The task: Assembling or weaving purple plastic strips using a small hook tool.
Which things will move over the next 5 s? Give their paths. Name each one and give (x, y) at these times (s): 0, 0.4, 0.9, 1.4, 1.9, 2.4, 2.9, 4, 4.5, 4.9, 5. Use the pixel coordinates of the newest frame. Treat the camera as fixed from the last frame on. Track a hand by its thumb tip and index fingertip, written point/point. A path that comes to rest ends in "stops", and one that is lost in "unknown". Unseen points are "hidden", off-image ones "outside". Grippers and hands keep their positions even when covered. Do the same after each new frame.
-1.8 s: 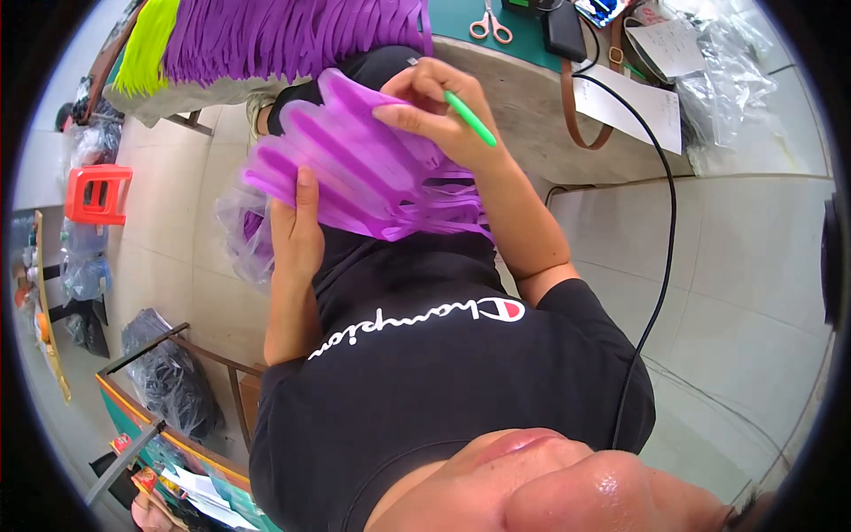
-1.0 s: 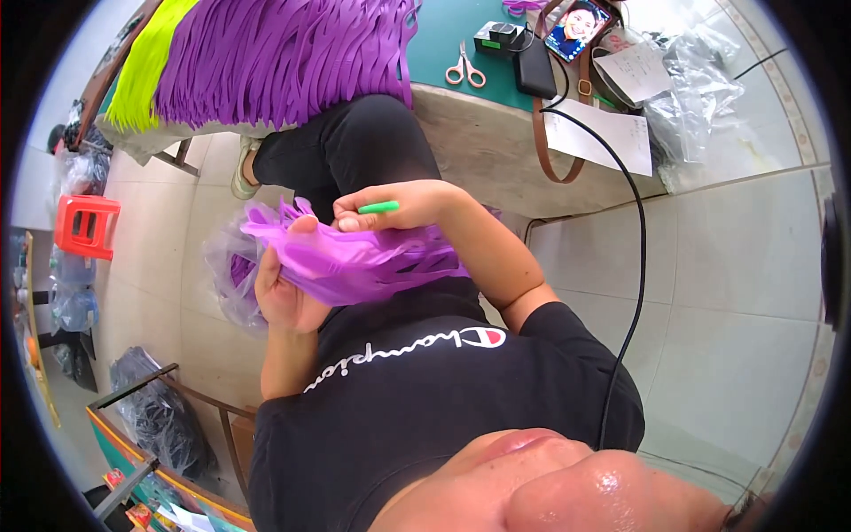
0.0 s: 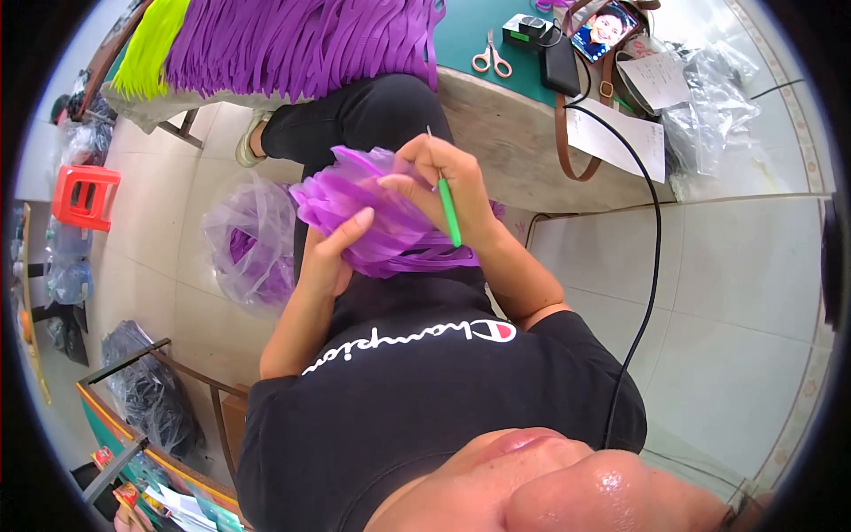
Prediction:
bundle of purple plastic strips: (383, 223) (380, 233) (378, 233) (378, 233) (428, 234) (389, 231) (369, 235) (394, 227) stops
green-handled hook tool: (445, 199) (451, 212) (460, 217) (461, 196) (525, 162) (487, 152) (442, 240) (536, 205) (674, 221) (728, 231) (725, 221)
purple slotted plastic strip: hidden hidden hidden hidden hidden hidden hidden (461, 228) (548, 159) (630, 159) (644, 158)
left hand: (358, 205)/(361, 183) (371, 209)/(363, 188) (377, 206)/(368, 188) (374, 205)/(365, 186) (397, 229)/(396, 222) (365, 196)/(355, 186) (361, 200)/(360, 194) (362, 190)/(315, 149) (301, 177)/(288, 174) (304, 179)/(307, 176) (309, 176)/(314, 172)
right hand: (389, 179)/(439, 176) (401, 201)/(440, 200) (414, 203)/(421, 194) (422, 193)/(414, 187) (484, 117)/(483, 113) (434, 159)/(432, 159) (394, 221)/(394, 210) (493, 210)/(511, 204) (699, 167)/(692, 170) (762, 186)/(755, 180) (760, 176)/(743, 169)

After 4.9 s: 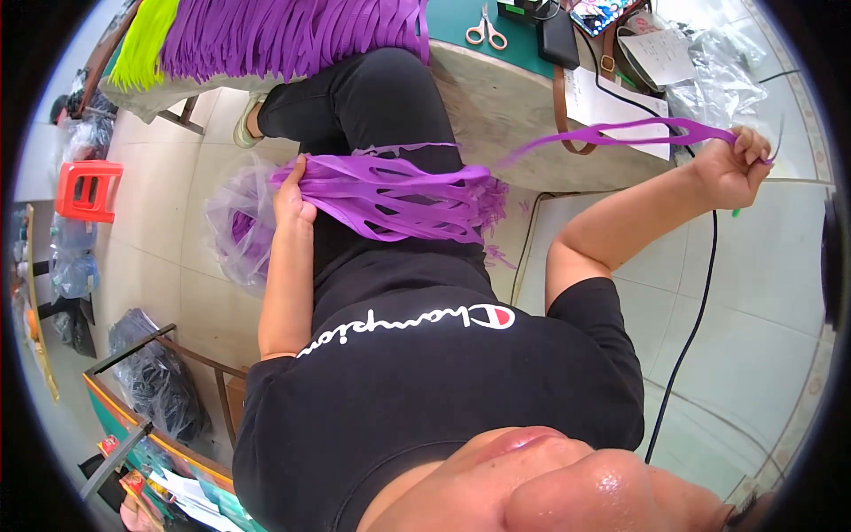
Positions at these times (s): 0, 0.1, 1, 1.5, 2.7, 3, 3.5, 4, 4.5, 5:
bundle of purple plastic strips: (392, 199) (393, 199) (366, 206) (364, 209) (382, 206) (361, 210) (370, 212) (396, 214) (389, 195) (381, 195)
green-handled hook tool: (735, 210) (732, 199) (457, 171) (454, 160) (476, 172) (438, 240) (442, 205) (452, 189) (526, 163) (615, 136)
purple slotted plastic strip: (632, 132) (646, 130) (380, 167) (375, 175) hidden hidden hidden hidden hidden hidden
purple slotted plastic strip: hidden hidden hidden hidden hidden hidden hidden (417, 158) (527, 145) (477, 141)
left hand: (301, 157)/(304, 155) (305, 153)/(310, 149) (347, 169)/(342, 153) (351, 173)/(346, 161) (355, 174)/(352, 163) (358, 179)/(355, 175) (364, 181)/(361, 184) (372, 179)/(356, 149) (311, 149)/(293, 137) (311, 141)/(307, 110)
right hand: (769, 165)/(762, 158) (767, 154)/(750, 145) (392, 167)/(395, 154) (421, 123)/(433, 182) (401, 161)/(423, 179) (374, 231)/(397, 212) (379, 192)/(412, 201) (378, 187)/(423, 179) (700, 136)/(687, 143) (597, 79)/(580, 72)

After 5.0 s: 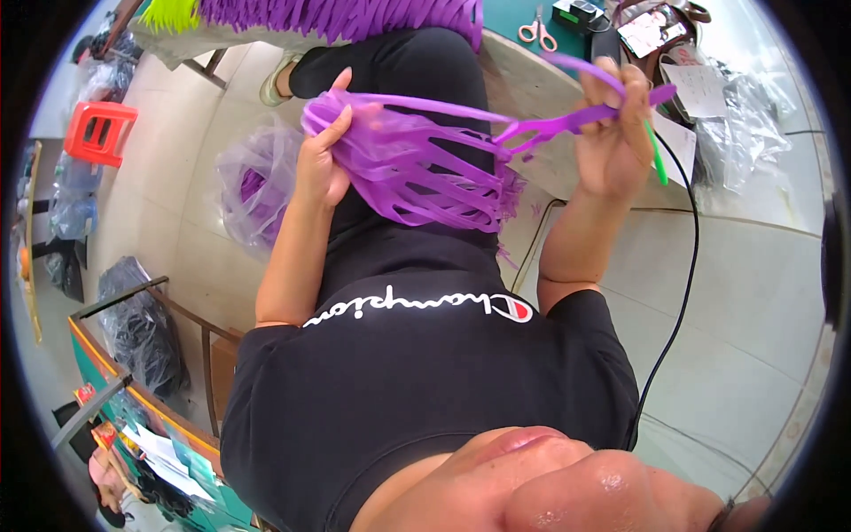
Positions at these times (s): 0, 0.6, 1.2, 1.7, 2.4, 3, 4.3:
bundle of purple plastic strips: (410, 173) (438, 182) (434, 187) (442, 187) stops
green-handled hook tool: (656, 153) (476, 98) (503, 131) (515, 136) (512, 142) (508, 155) (519, 150)
purple slotted plastic strip: (521, 133) (404, 130) (426, 121) (440, 128) (442, 131) (453, 129) (451, 130)
left hand: (348, 106)/(345, 77) (419, 142)/(431, 125) (420, 123)/(415, 118) (435, 127)/(433, 128) (438, 129)/(438, 133) (449, 136)/(447, 135) (443, 128)/(440, 128)
right hand: (648, 97)/(632, 87) (406, 52)/(414, 55) (475, 91)/(464, 137) (487, 101)/(482, 145) (482, 106)/(476, 149) (483, 112)/(471, 144) (498, 110)/(475, 151)

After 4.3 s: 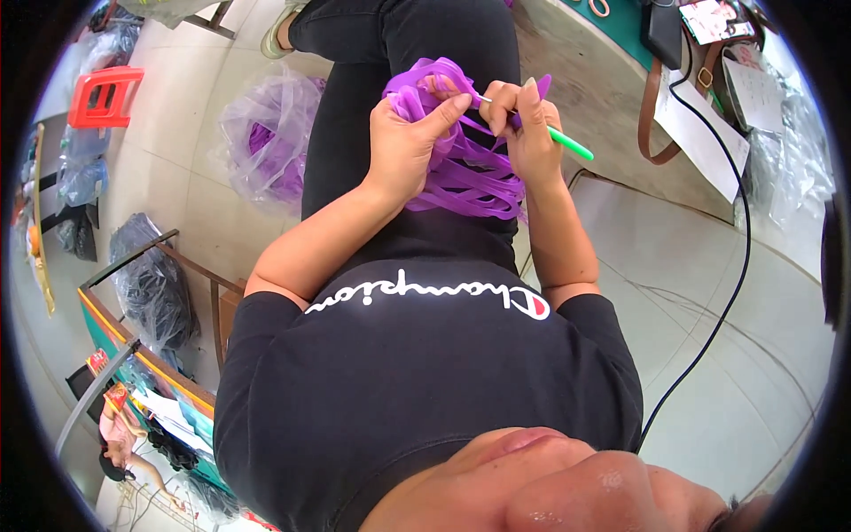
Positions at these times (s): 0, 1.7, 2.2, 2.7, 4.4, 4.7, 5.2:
bundle of purple plastic strips: (459, 166) (463, 163) (464, 166) (442, 127) (469, 150) (470, 149) (458, 150)
green-handled hook tool: (556, 136) (638, 109) hidden hidden outside stops
small pink scissors: (593, 4) (593, 4) (593, 4) (593, 4) (593, 4) outside outside
purple slotted plastic strip: (473, 100) (540, 113) hidden hidden hidden hidden hidden
left hand: (463, 96)/(460, 95) (458, 107)/(458, 106) (453, 109)/(452, 111) (455, 101)/(461, 100) (447, 93)/(445, 96) (456, 105)/(455, 96) (450, 91)/(449, 87)
right hand: (536, 82)/(502, 127) (632, 48)/(571, 79) unknown

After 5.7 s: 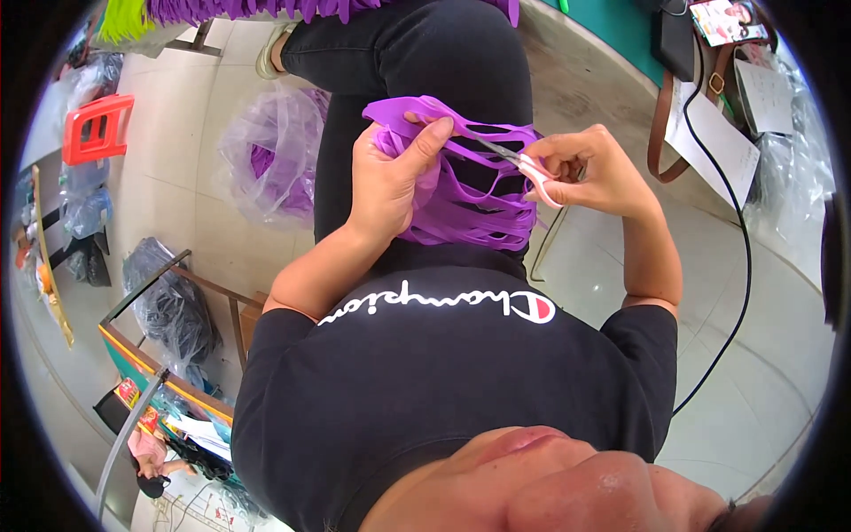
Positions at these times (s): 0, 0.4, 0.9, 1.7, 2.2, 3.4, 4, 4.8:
left hand: (443, 121)/(444, 118) (446, 124)/(443, 120) (442, 126)/(442, 118) (443, 131)/(439, 125) (442, 132)/(440, 124) (453, 141)/(442, 119) (442, 137)/(429, 116) (439, 135)/(433, 114)
right hand: (546, 186)/(529, 162) (538, 190)/(526, 165) (539, 185)/(522, 162) (536, 191)/(524, 163) (536, 192)/(522, 165) (527, 190)/(516, 158) (527, 192)/(516, 158) (537, 195)/(526, 163)

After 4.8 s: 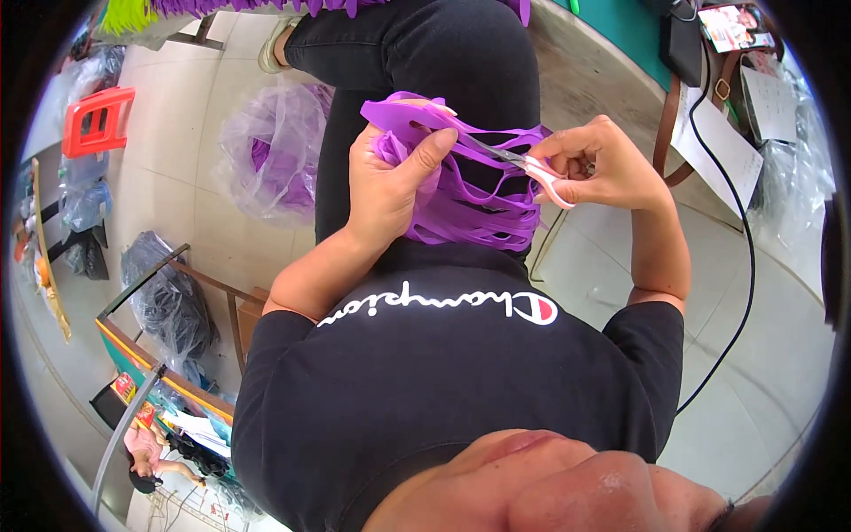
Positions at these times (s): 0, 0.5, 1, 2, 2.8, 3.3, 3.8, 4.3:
small pink scissors: (529, 165) (527, 166) (523, 164) (520, 162) (510, 156) (580, 90) (630, 39) (624, 49)
left hand: (448, 133)/(442, 112) (454, 135)/(445, 115) (457, 141)/(451, 112) (444, 139)/(445, 118) (463, 150)/(458, 118) (447, 139)/(428, 86) (420, 123)/(405, 91) (400, 125)/(380, 74)
right hand: (545, 196)/(534, 164) (539, 194)/(529, 163) (542, 196)/(529, 159) (539, 193)/(528, 155) (535, 180)/(520, 149) (586, 96)/(582, 71) (631, 51)/(638, 25) outside

